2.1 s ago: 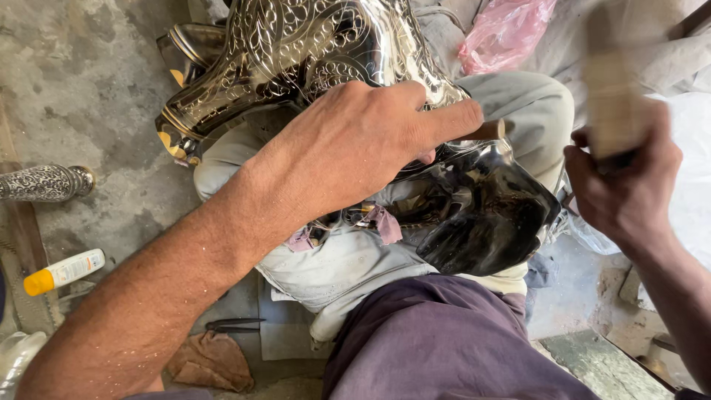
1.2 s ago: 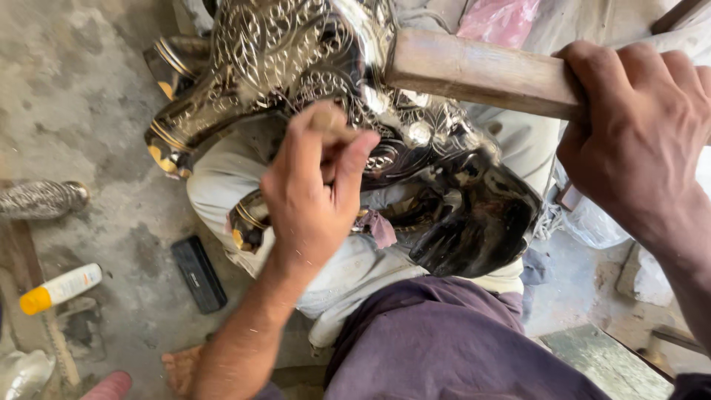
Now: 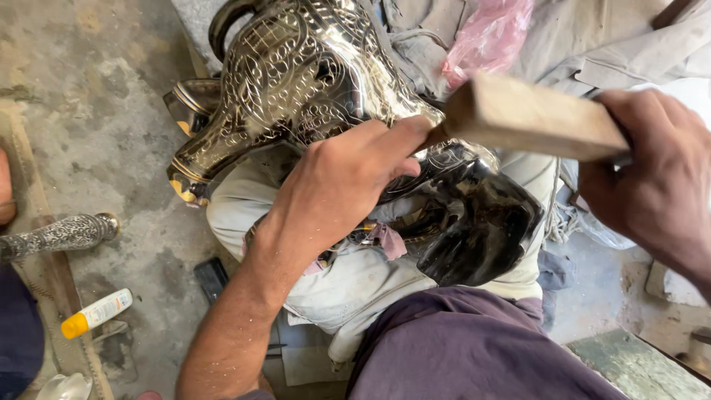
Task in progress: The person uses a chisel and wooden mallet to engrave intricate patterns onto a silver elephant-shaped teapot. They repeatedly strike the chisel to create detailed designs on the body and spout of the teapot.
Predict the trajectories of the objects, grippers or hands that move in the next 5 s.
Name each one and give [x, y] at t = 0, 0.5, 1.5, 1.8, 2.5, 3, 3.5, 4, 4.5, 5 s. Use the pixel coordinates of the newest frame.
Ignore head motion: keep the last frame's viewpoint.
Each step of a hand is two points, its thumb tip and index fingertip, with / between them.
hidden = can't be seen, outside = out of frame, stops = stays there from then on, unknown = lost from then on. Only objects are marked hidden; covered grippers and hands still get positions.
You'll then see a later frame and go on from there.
wooden mallet stick: [561, 124] [545, 139] [539, 114] [553, 132] [643, 142] [540, 120] [405, 157] [620, 72] [547, 163] [574, 152]
small engraving chisel: [431, 138] [440, 136] [439, 133] [439, 132] [457, 154] [338, 162] [374, 146] [413, 129] [464, 142] [471, 149]
left hand: [413, 157]/[429, 125] [435, 161]/[455, 119] [390, 158]/[375, 130] [415, 144]/[439, 117] [411, 157]/[442, 143] [371, 158]/[347, 155] [364, 176]/[338, 176] [423, 146]/[426, 115] [440, 166]/[468, 128] [428, 158]/[447, 136]
right hand: [595, 132]/[609, 103] [560, 167]/[570, 143] [622, 122]/[608, 76] [592, 143]/[583, 111] [570, 173]/[596, 152] [574, 125]/[569, 109] [502, 120]/[491, 85] [617, 116]/[626, 58] [566, 189]/[576, 165] [583, 154]/[606, 139]

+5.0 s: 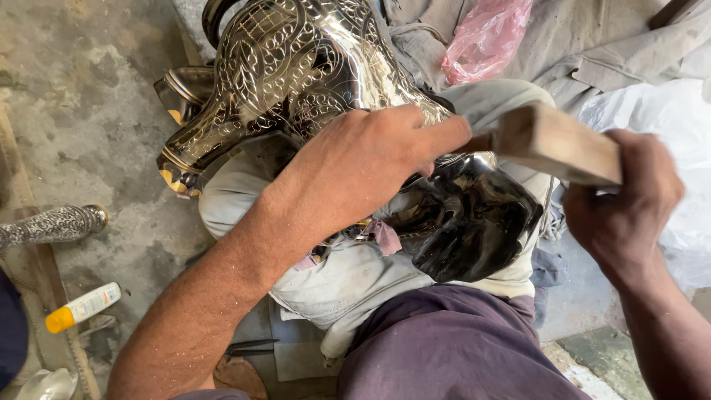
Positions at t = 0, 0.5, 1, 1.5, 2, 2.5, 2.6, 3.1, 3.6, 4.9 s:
wooden mallet stick: [572, 150] [513, 85] [556, 148] [576, 182] [542, 139] [506, 64] [534, 36] [563, 140] [561, 153] [616, 27]
small engraving chisel: [472, 144] [360, 145] [452, 136] [466, 159] [351, 144] [372, 150] [386, 122] [482, 143] [452, 150] [272, 141]
left hand: [429, 153]/[448, 131] [387, 158]/[364, 150] [422, 158]/[437, 124] [428, 156]/[448, 145] [384, 155]/[361, 139] [393, 154]/[370, 148] [410, 151]/[386, 135] [443, 154]/[468, 133] [420, 168]/[425, 147] [303, 143]/[278, 123]
right hand: [581, 152]/[604, 137] [633, 117]/[607, 68] [576, 169]/[579, 143] [561, 196]/[580, 184] [575, 149]/[573, 125] [611, 71]/[603, 5] [617, 72]/[616, 9] [589, 163]/[595, 138] [587, 172]/[595, 155] [558, 142]/[598, 73]

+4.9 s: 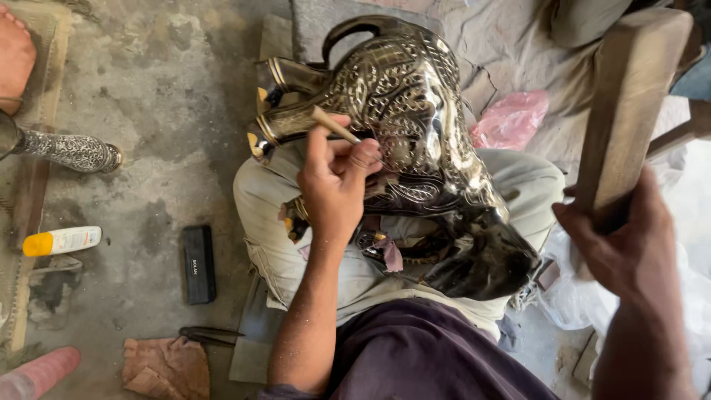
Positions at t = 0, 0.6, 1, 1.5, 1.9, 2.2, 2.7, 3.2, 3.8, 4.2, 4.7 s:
wooden mallet stick: [622, 139] [383, 33] [395, 44] [451, 39] [352, 47] [353, 55] [414, 54] [583, 149] [509, 79] [417, 71] [558, 66]
small engraving chisel: [342, 131] [341, 126] [341, 119] [356, 126] [346, 126] [343, 133] [350, 133] [420, 151] [349, 136] [355, 138] [394, 134]
left hand: [372, 140]/[351, 118] [367, 132]/[351, 121] [369, 130]/[353, 120] [379, 135]/[363, 135] [375, 135]/[359, 142] [372, 139]/[358, 144] [380, 139]/[363, 141] [399, 154]/[418, 133] [375, 144]/[361, 146] [381, 145]/[365, 149] [401, 149]/[398, 121]
right hand: [562, 209]/[602, 166] [488, 58]/outside [504, 55]/[475, 6] [540, 64]/[508, 6] [489, 48]/[446, 16] [476, 46]/[428, 6] [542, 94]/[529, 84] [608, 141]/[611, 123] [570, 83]/[565, 49] [542, 64]/[515, 40] [617, 98]/[607, 74]

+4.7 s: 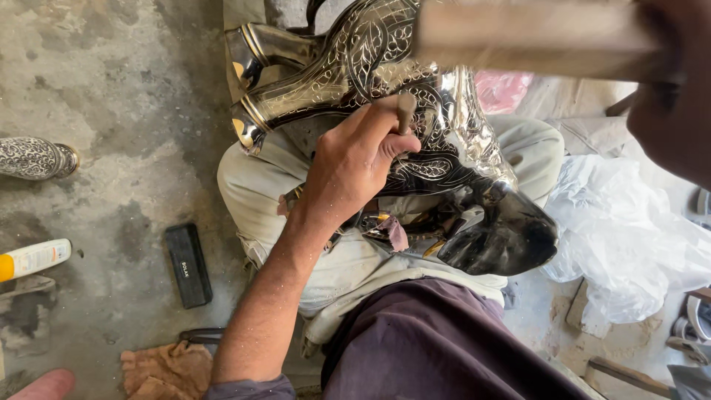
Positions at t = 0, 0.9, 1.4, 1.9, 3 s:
wooden mallet stick: [567, 39] [447, 3] [495, 7] [461, 58] [581, 167]
small engraving chisel: [404, 120] [369, 105] [362, 115] [372, 134] [439, 157]
left hand: [411, 136]/[410, 105] [401, 121]/[375, 119] [394, 125]/[371, 129] [401, 135]/[379, 142] [424, 147]/[440, 141]
right hand: [627, 70]/[619, 45] [565, 42]/[543, 13] [586, 12]/outside [586, 33]/[553, 2] [606, 138]/[628, 135]

